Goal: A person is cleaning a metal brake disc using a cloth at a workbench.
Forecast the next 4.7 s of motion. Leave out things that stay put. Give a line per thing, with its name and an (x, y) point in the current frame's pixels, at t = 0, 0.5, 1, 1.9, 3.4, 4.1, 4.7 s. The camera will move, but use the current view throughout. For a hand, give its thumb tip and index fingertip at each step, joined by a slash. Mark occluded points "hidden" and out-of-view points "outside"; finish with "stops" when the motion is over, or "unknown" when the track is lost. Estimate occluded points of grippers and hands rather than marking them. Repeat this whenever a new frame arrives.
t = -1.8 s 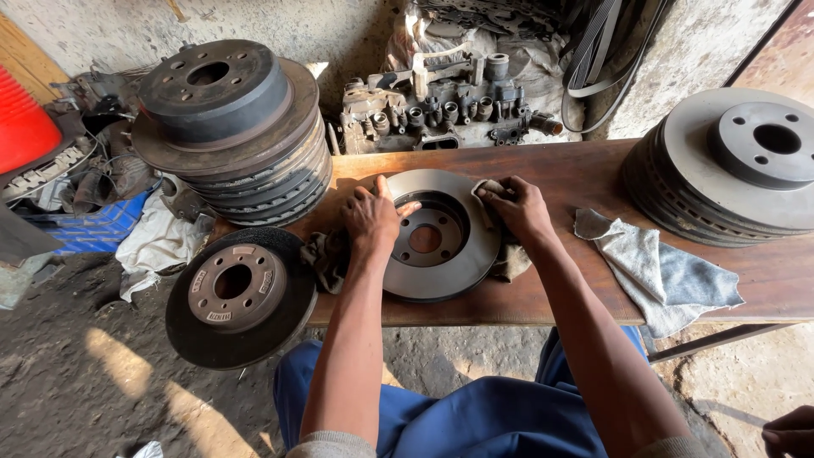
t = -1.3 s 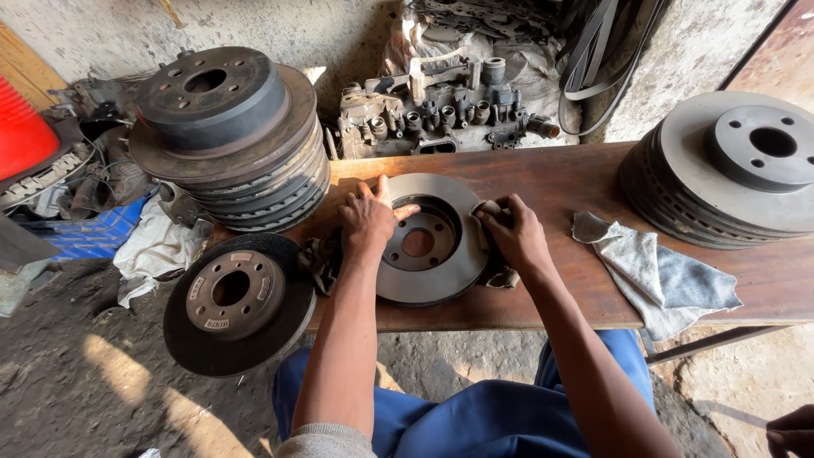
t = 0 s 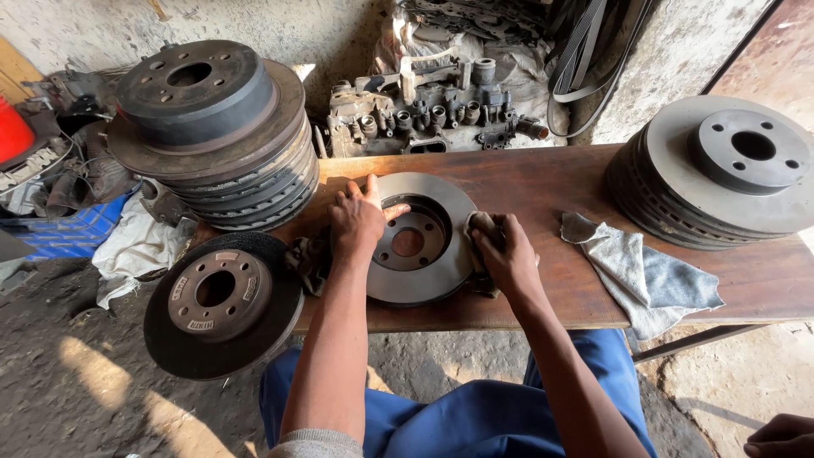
dirty beige cloth: (482, 242) (481, 233) (476, 223) (467, 221) (479, 232) (480, 222) (472, 219)
left hand: (410, 205)/(372, 179) (408, 207)/(370, 179) (408, 207)/(370, 179) (407, 206)/(370, 178) (409, 207)/(373, 180) (424, 207)/(380, 171) (393, 213)/(358, 189)
right hand: (474, 231)/(491, 224) (464, 210)/(483, 199) (464, 197)/(470, 186) (455, 240)/(454, 218) (467, 264)/(469, 249) (468, 235)/(481, 219) (462, 230)/(475, 220)

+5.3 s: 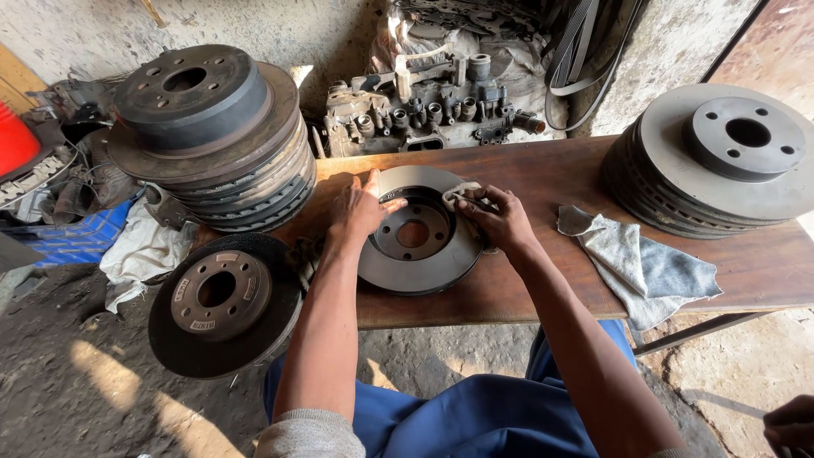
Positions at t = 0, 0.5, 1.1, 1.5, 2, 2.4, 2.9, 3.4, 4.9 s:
dirty beige cloth: (466, 201) (470, 205) (470, 204) (467, 196) (461, 184) (464, 189) (466, 195) (458, 185) (457, 178)
right hand: (456, 205)/(465, 197) (466, 213)/(476, 207) (466, 216)/(477, 209) (463, 205)/(473, 197) (459, 191)/(467, 184) (461, 197)/(471, 190) (463, 206)/(471, 197) (453, 197)/(463, 191) (452, 184)/(460, 179)

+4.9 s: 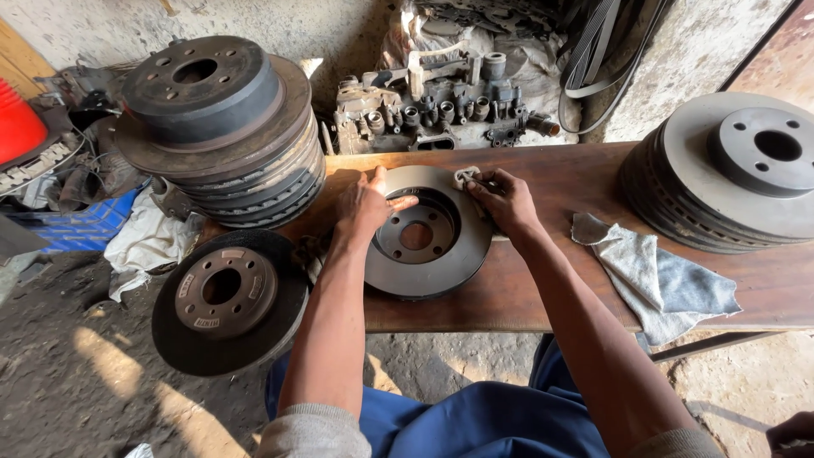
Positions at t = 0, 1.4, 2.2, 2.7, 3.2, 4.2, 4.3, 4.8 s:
dirty beige cloth: (469, 181) (460, 174) (483, 214) (466, 184) (479, 207) (452, 175) (447, 175) (431, 176)
left hand: (419, 200)/(385, 175) (401, 206)/(366, 179) stops
right hand: (465, 187)/(473, 181) (463, 178)/(464, 164) (481, 249)/(466, 232) (465, 205)/(454, 187) (471, 244)/(462, 219) (445, 193)/(438, 171) (440, 193)/(432, 168) (411, 191)/(404, 167)

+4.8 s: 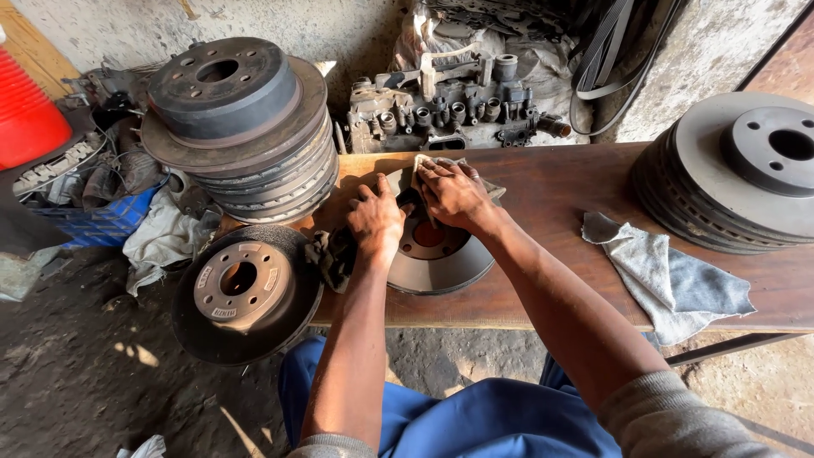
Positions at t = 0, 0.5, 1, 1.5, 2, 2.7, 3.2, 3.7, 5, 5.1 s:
silver metal brake disc: (429, 230) (430, 228) (430, 227) (430, 228) (431, 229) (429, 230) (429, 228) (431, 228) (425, 204) (425, 201)
dirty beige cloth: (443, 176) (459, 176) (490, 206) (484, 242) (465, 261) (456, 264) (482, 255) (460, 264) (487, 232) (487, 229)
left hand: (408, 205)/(377, 178) (408, 206)/(377, 177) (414, 203)/(378, 178) (413, 204)/(377, 178) (416, 205)/(376, 177) (414, 205)/(377, 178) (413, 203)/(377, 177) (412, 203)/(378, 177) (397, 157)/(374, 164) (393, 155)/(371, 165)
right hand: (422, 189)/(416, 166) (445, 202)/(443, 171) (484, 236)/(479, 204) (488, 280)/(476, 248) (430, 307)/(424, 272) (446, 316)/(412, 285) (475, 307)/(455, 280) (422, 299)/(404, 278) (486, 246)/(491, 223) (485, 242)/(489, 221)

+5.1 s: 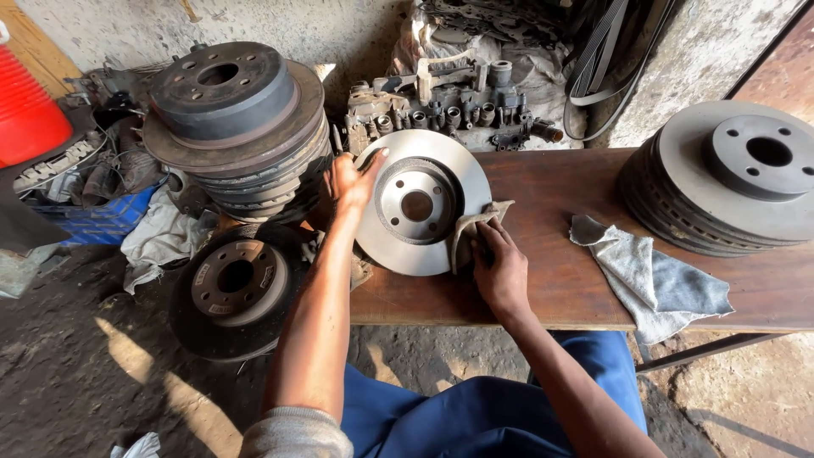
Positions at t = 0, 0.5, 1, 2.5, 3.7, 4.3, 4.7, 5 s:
silver metal brake disc: (418, 202) (428, 173) (438, 177) (452, 190) stops
dirty beige cloth: (477, 230) (482, 217) (514, 205) (499, 201) (438, 229) (489, 215) (483, 220) (463, 231)
left hand: (388, 157)/(366, 167) (407, 117)/(377, 114) (427, 137)/(389, 128) (475, 147)/(460, 136) (464, 142)/(452, 135) stops
right hand: (475, 243)/(480, 222) (487, 238)/(482, 211) (525, 192)/(538, 181) (483, 234)/(485, 233) (415, 248)/(414, 221) (503, 214)/(507, 204) (464, 229)/(461, 227) (434, 243)/(432, 234)

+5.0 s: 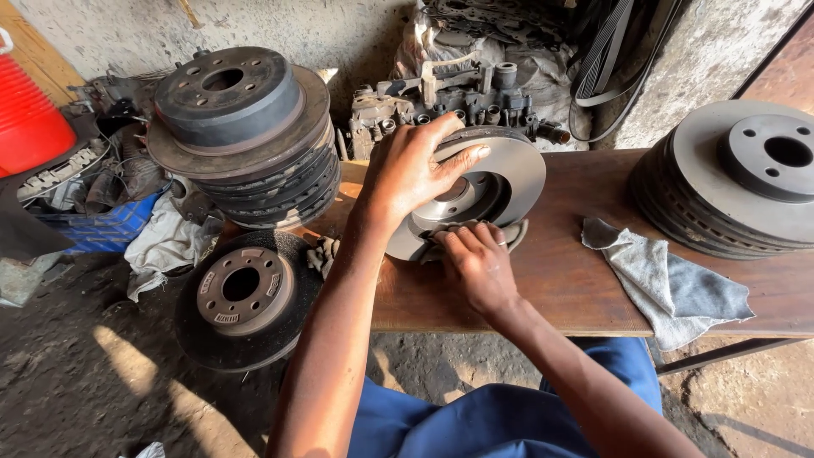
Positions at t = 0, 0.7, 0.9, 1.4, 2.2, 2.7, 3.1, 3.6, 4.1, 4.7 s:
dirty beige cloth: (473, 237) (447, 238) (464, 230) (464, 240) (432, 239) (428, 238) (418, 236) (453, 236) (435, 237) (447, 241)
left hand: (478, 144)/(462, 139) (481, 141)/(463, 137) (475, 146)/(458, 139) (477, 147)/(462, 140) (480, 147)/(463, 138) (473, 144)/(455, 139) (478, 143)/(461, 140) (472, 145)/(455, 138) (480, 143)/(460, 138) (472, 149)/(451, 124)
right hand: (443, 249)/(441, 240) (434, 248)/(426, 237) (446, 245)/(446, 238) (427, 253)/(429, 244) (434, 245)/(423, 236) (422, 250)/(421, 238) (406, 241)/(408, 217) (451, 245)/(447, 240) (423, 245)/(428, 241) (457, 252)/(438, 234)

